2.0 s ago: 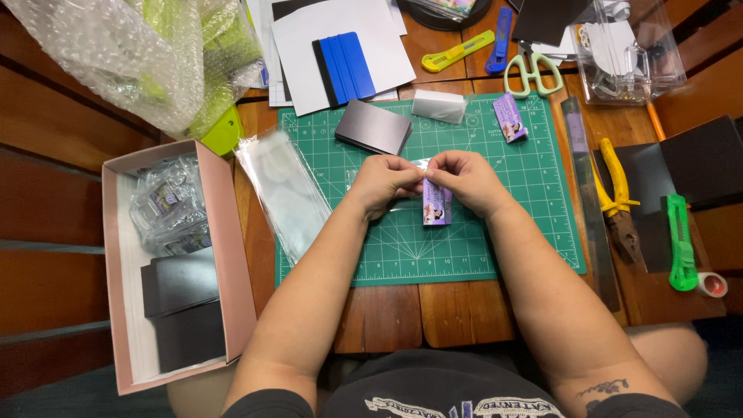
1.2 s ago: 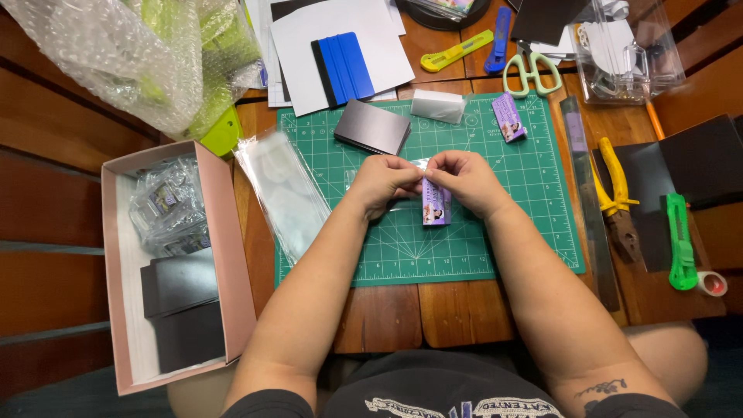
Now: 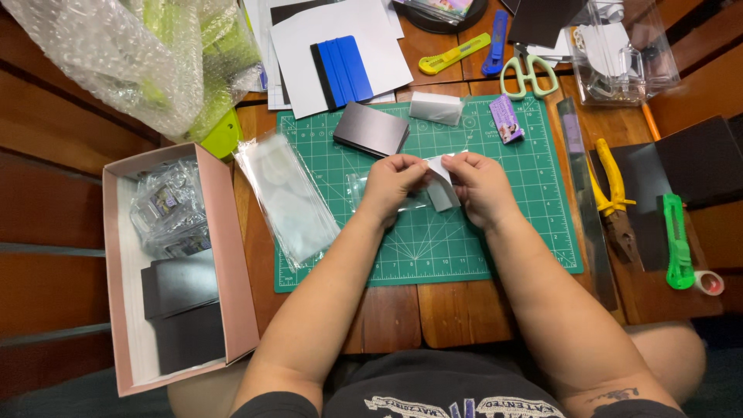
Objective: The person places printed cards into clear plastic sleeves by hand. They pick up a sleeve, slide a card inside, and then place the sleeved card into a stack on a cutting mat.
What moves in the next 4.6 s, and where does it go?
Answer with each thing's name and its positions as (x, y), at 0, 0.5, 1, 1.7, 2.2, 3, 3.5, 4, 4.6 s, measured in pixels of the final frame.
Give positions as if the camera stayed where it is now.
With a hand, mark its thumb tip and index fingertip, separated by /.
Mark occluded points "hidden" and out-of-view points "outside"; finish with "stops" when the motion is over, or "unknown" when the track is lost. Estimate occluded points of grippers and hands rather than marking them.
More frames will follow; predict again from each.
purple printed folded card: (442, 182) (438, 174) (436, 174) (441, 169) (459, 158) (546, 161) stops
clear plastic sleeve: (387, 192) (387, 192) (387, 192) (392, 192) (396, 188) (403, 186) stops
left hand: (429, 167)/(427, 166) (439, 169)/(432, 167) (421, 164)/(417, 165) (418, 159)/(420, 165) (434, 172)/(419, 162) (448, 204)/(450, 176) stops
right hand: (439, 158)/(444, 169) (443, 149)/(443, 157) (455, 144)/(453, 157) (446, 169)/(451, 159) (456, 158)/(471, 142) (548, 156)/(564, 152) stops

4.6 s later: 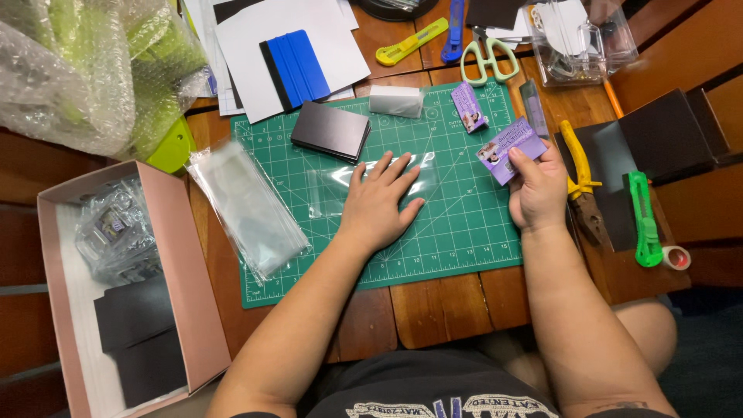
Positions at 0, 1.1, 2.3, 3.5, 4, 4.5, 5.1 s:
purple printed folded card: (511, 151) (509, 151) (509, 151) (507, 150) (442, 167) stops
right hand: (513, 146)/(527, 140) (511, 146)/(524, 139) (510, 151)/(523, 139) (509, 151)/(519, 138) (442, 170)/(448, 149) (445, 170)/(444, 153) (449, 171)/(449, 154)

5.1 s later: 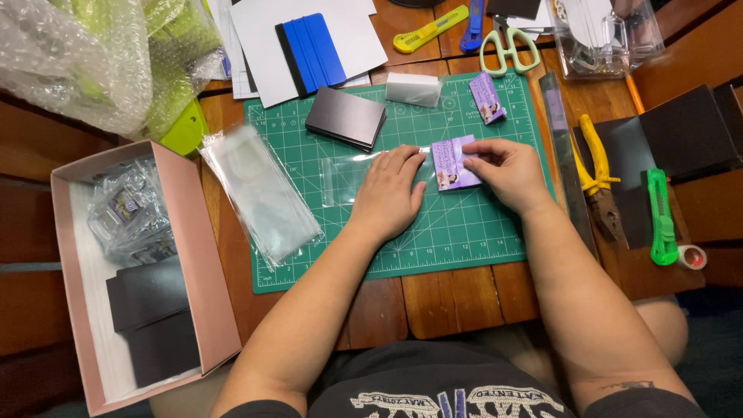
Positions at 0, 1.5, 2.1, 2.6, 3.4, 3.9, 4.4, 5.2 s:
purple printed folded card: (456, 163) (454, 164) (453, 164) (453, 164) (454, 164) (455, 166) (456, 154) (442, 154)
clear plastic sleeve: (382, 179) (382, 179) (382, 179) (382, 179) (384, 177) (382, 176) (356, 208) (372, 175)
left hand: (423, 186)/(423, 156) (427, 189)/(423, 157) (427, 189)/(424, 157) (427, 188)/(424, 156) (438, 184)/(434, 158) (442, 197)/(429, 147) (360, 189)/(349, 184) (428, 152)/(424, 141)
right hand: (463, 163)/(464, 146) (459, 164)/(461, 147) (460, 163)/(461, 146) (460, 164)/(462, 146) (460, 166)/(461, 148) (476, 157)/(464, 144) (463, 152)/(467, 139) (461, 147)/(460, 133)

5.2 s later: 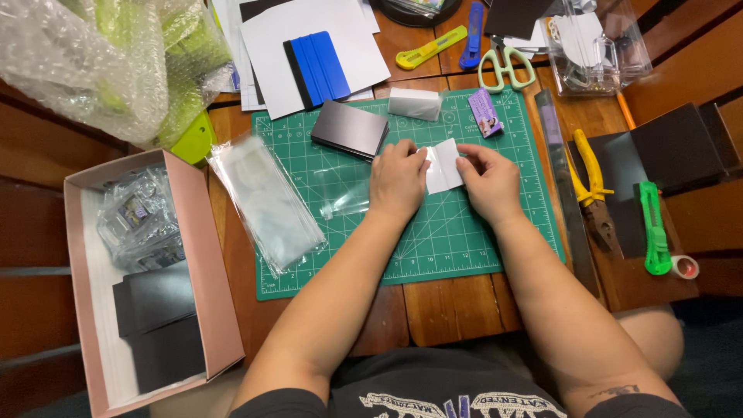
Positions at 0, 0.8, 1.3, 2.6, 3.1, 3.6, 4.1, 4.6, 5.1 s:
white-backed folded card: hidden (448, 156) (413, 101) stops
left hand: (428, 163)/(425, 153) (442, 185)/(432, 151) (443, 186)/(431, 152) (449, 189)/(433, 149) (445, 191)/(431, 151) (416, 176)/(415, 171) stops
right hand: (460, 159)/(459, 146) (450, 163)/(454, 164) (425, 112)/(422, 94) (464, 158)/(455, 142) (448, 166)/(441, 157) (439, 170)/(435, 164) stops

